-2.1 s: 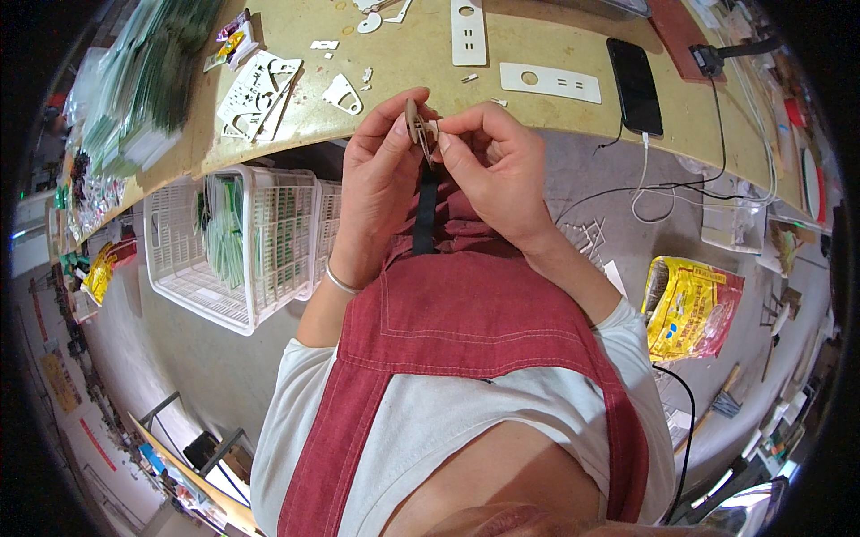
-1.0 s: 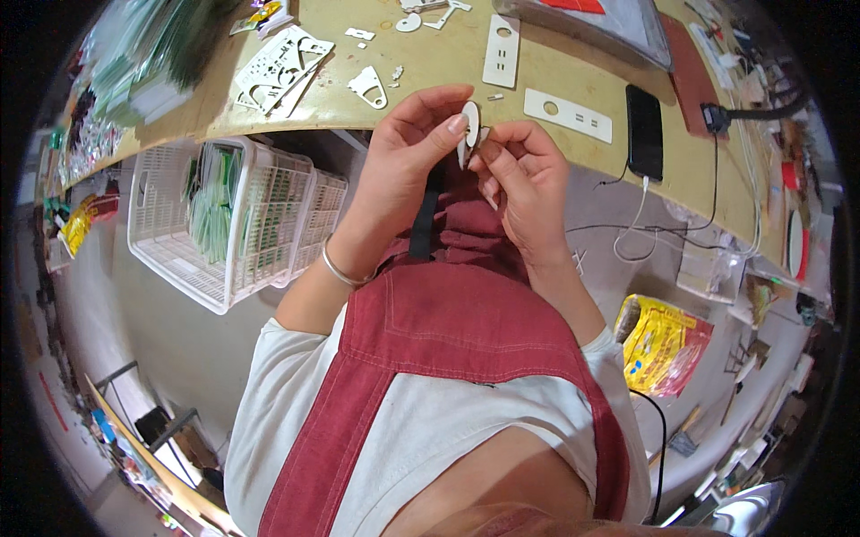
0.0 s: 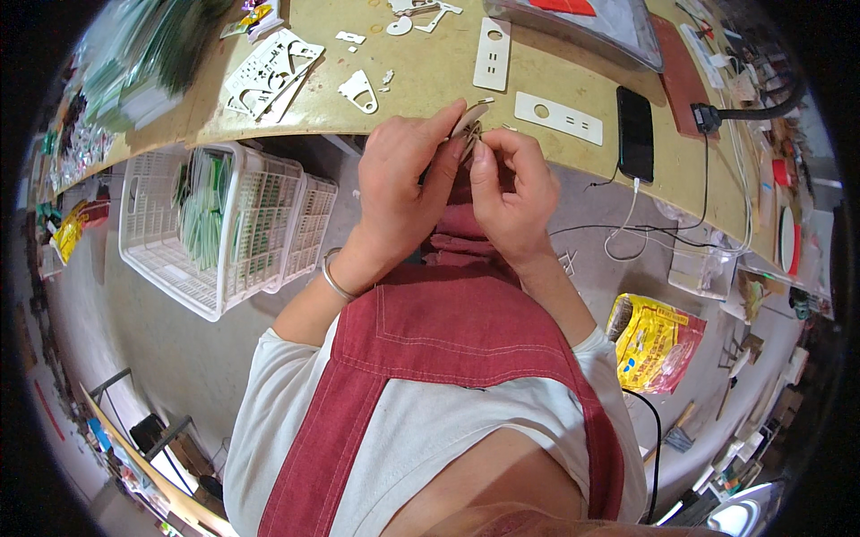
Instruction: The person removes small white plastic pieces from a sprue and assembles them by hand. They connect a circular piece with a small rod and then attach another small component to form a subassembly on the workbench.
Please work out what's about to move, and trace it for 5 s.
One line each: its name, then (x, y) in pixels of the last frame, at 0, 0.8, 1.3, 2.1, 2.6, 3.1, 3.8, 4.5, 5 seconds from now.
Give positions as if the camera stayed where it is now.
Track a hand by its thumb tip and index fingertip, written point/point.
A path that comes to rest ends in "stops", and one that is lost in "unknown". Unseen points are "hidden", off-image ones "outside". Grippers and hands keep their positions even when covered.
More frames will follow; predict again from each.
white rounded cam disc: (469, 118) (472, 125) (471, 124) (464, 87) (458, 82) (453, 81) (390, 39) (404, 66) (380, 71)
white triangular bracket plate: (469, 142) hidden hidden hidden (447, 124) (441, 121) (464, 99) (425, 89) hidden
small white slotted pin: hidden hidden hidden hidden hidden hidden (487, 82) (453, 83) (407, 86)
left hand: (455, 144)/(461, 112) (457, 151)/(466, 125) (456, 145)/(464, 123) (470, 118)/(463, 64) (462, 95)/(469, 69) (456, 97)/(462, 68) (398, 59)/(399, 32) (397, 70)/(417, 57) (363, 81)/(393, 52)
right hand: (478, 150)/(485, 140) (481, 152)/(485, 141) (476, 147)/(480, 139) (478, 101)/(477, 98) (470, 97)/(469, 95) (469, 95)/(465, 91) (495, 91)/(490, 90) (463, 89)/(460, 90) (419, 97)/(419, 94)

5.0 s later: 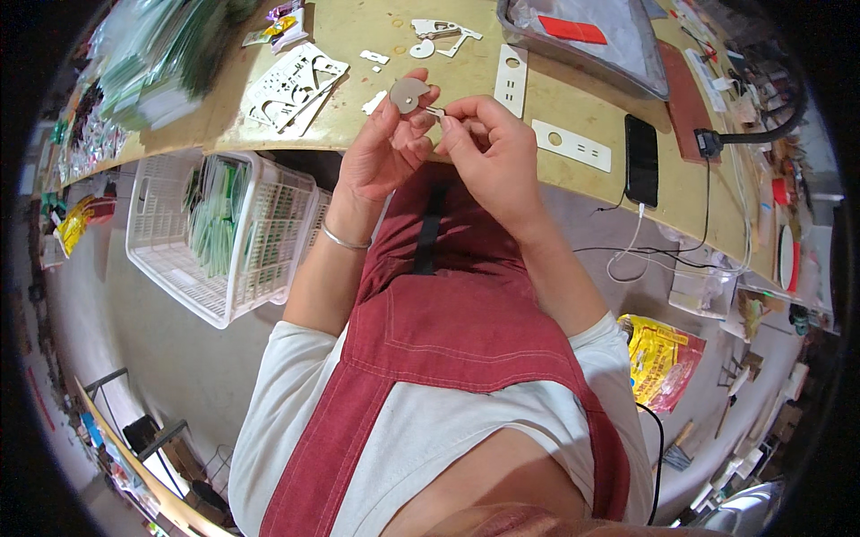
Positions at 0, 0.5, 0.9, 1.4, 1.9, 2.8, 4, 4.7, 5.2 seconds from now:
white rounded cam disc: (407, 94) (431, 110) (436, 117) (467, 110) (473, 122) (473, 125) (485, 131) (563, 170) (565, 170)
small white slotted pin: (434, 111) (442, 120) (444, 128) (472, 122) hidden hidden hidden (559, 173) (561, 174)
left hand: (391, 103)/(419, 75) (416, 127)/(442, 84) (426, 137)/(446, 94) (457, 132)/(453, 112) (460, 142)/(458, 127) (460, 143)/(460, 129) (475, 147)/(473, 130) (500, 128)/(495, 120) (510, 130)/(509, 117)
right hand: (445, 122)/(445, 119) (447, 132)/(448, 129) (451, 136)/(453, 130) (473, 138)/(483, 132) (477, 149)/(486, 137) (477, 148)/(482, 137) (487, 154)/(491, 147) (564, 182)/(559, 178) (567, 187)/(561, 172)

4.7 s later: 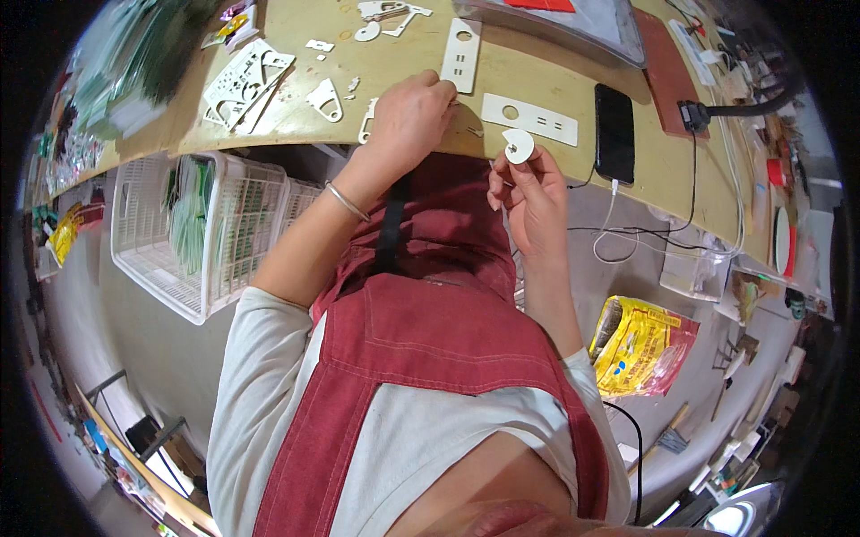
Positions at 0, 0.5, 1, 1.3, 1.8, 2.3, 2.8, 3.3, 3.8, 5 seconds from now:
white rounded cam disc: (517, 145) (517, 145) (492, 153) (488, 154) (480, 155) (471, 158) (469, 173) (533, 156) (526, 157) (500, 161)
small white slotted pin: hidden hidden (474, 152) (475, 158) (464, 157) (456, 160) (453, 175) hidden hidden hidden
small white forked clip: (474, 133) (474, 133) (474, 133) (474, 133) (474, 133) (474, 133) (474, 133) hidden hidden (482, 161)
left hand: (451, 105)/(446, 98) (458, 107)/(457, 93) (462, 157)/(470, 145) (457, 164)/(468, 152) (448, 167)/(454, 146) (443, 166)/(447, 150) (435, 174)/(437, 161) (480, 142)/(480, 131) (453, 147)/(458, 138) (465, 154)/(463, 149)
right hand: (518, 158)/(514, 155) (520, 163)/(513, 148) (500, 174)/(491, 154) (496, 173)/(489, 157) (482, 170)/(488, 167) (478, 178)/(483, 172) (477, 190)/(481, 184) (533, 172)/(531, 169) (526, 173)/(524, 169) (500, 180)/(510, 171)

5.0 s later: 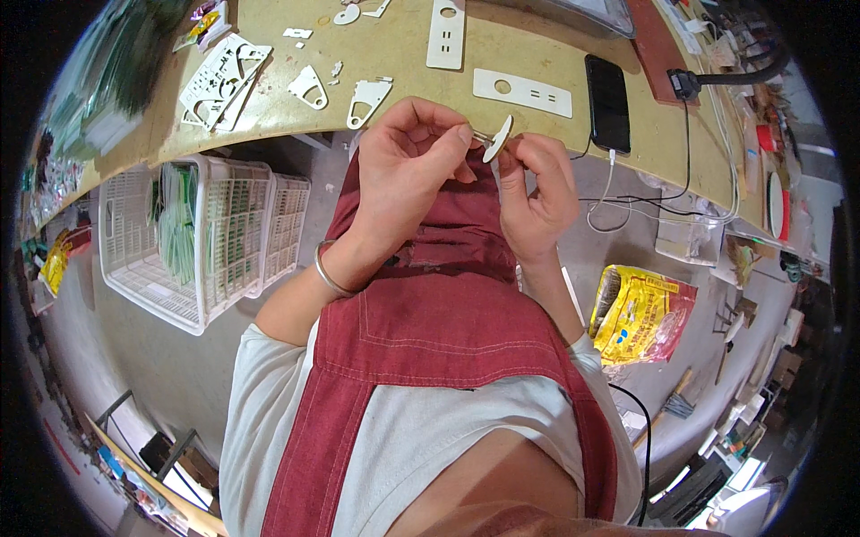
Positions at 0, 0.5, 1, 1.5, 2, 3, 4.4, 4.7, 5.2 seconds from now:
white rounded cam disc: (499, 137) (498, 140) (508, 134) (493, 135) (492, 136) (470, 137) (446, 121) stops
small white slotted pin: hidden hidden hidden hidden hidden (475, 144) (456, 135) stops
small white forked clip: (481, 137) (481, 140) (490, 136) (481, 140) (480, 140) (457, 140) hidden hidden hidden
left hand: (463, 131)/(461, 126) (465, 132)/(462, 126) (476, 142)/(477, 126) (467, 143)/(467, 128) (466, 143)/(468, 126) (446, 140)/(452, 128) (436, 147)/(441, 121) (434, 144)/(442, 123) (436, 140)/(443, 119)
right hand: (500, 156)/(510, 147) (504, 160)/(510, 147) (505, 153)/(508, 148) (496, 151)/(496, 146) (495, 155)/(493, 147) (481, 156)/(483, 149) (458, 157)/(474, 149) stops

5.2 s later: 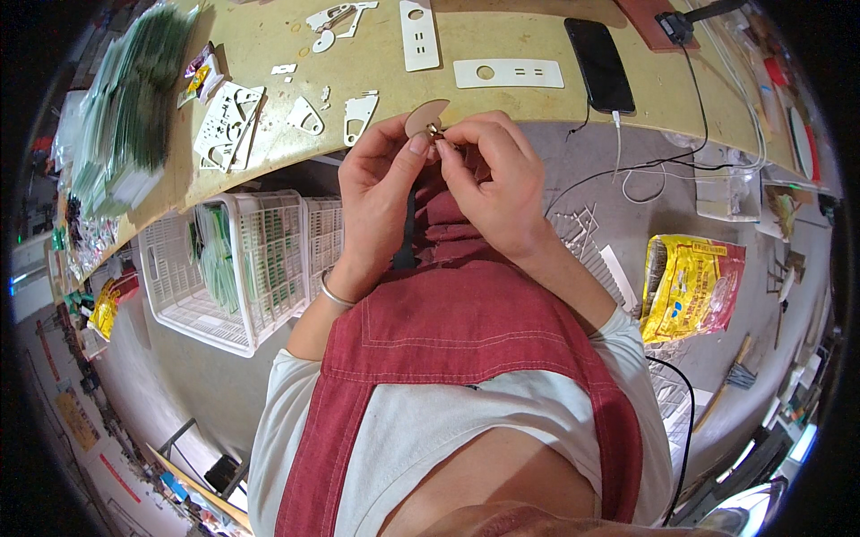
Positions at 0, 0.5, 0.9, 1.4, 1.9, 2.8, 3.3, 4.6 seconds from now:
white rounded cam disc: (426, 118) (431, 120) (430, 124) (431, 127) (428, 129) (431, 130) (420, 125) (287, 150)
small white forked clip: hidden hidden hidden (426, 133) (426, 134) (425, 136) (427, 132) (306, 152)
left hand: (419, 142)/(424, 119) (417, 142)/(421, 119) (420, 140)/(423, 126) (426, 148)/(419, 125) (419, 143)/(419, 130) (423, 149)/(418, 130) (412, 139)/(410, 126) (295, 157)/(294, 146)
right hand: (444, 151)/(453, 139) (449, 138)/(453, 132) (452, 139)/(451, 130) (452, 142)/(450, 124) (446, 149)/(445, 124) (443, 156)/(442, 127) (451, 155)/(452, 130) (382, 93)/(385, 91)

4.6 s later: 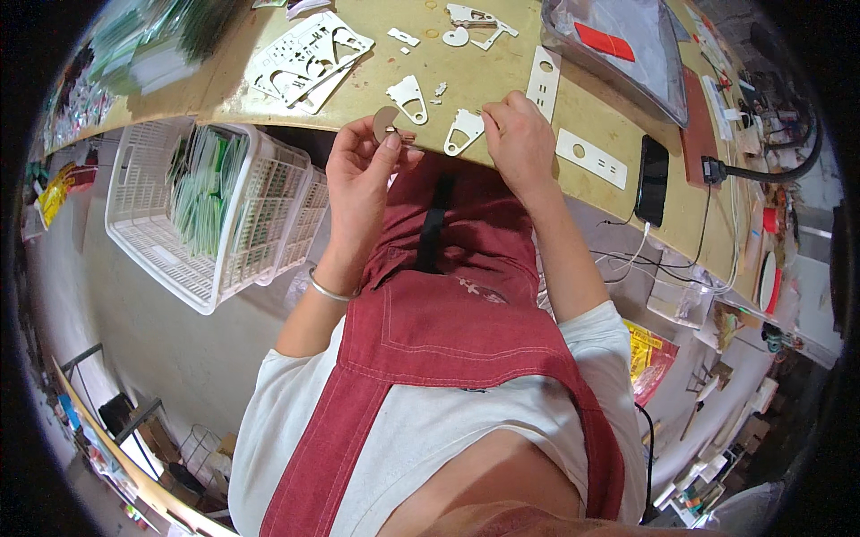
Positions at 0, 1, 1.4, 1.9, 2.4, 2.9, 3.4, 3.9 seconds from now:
white rounded cam disc: (384, 122) (437, 106) (460, 112) (472, 119) (472, 122) (473, 123) (476, 126) (483, 132)
small white slotted pin: hidden (476, 135) (487, 140) (492, 145) (492, 147) (494, 146) (496, 152) (498, 155)
small white forked clip: (404, 136) (444, 113) (466, 120) (476, 128) (477, 135) (481, 138) (484, 139) (488, 141)
left hand: (394, 135)/(389, 121) (444, 123)/(437, 105) (466, 133)/(460, 108) (472, 141)/(468, 113) (472, 143)/(468, 116) (474, 145)/(470, 117) (474, 150)/(474, 118) (479, 157)/(479, 127)
right hand: (486, 117)/(488, 116) (489, 142)/(492, 137) (504, 153)/(505, 148) (506, 158)/(509, 152) (501, 159)/(509, 154) (502, 158)/(509, 152) (506, 167)/(507, 151) (508, 162)/(506, 152)

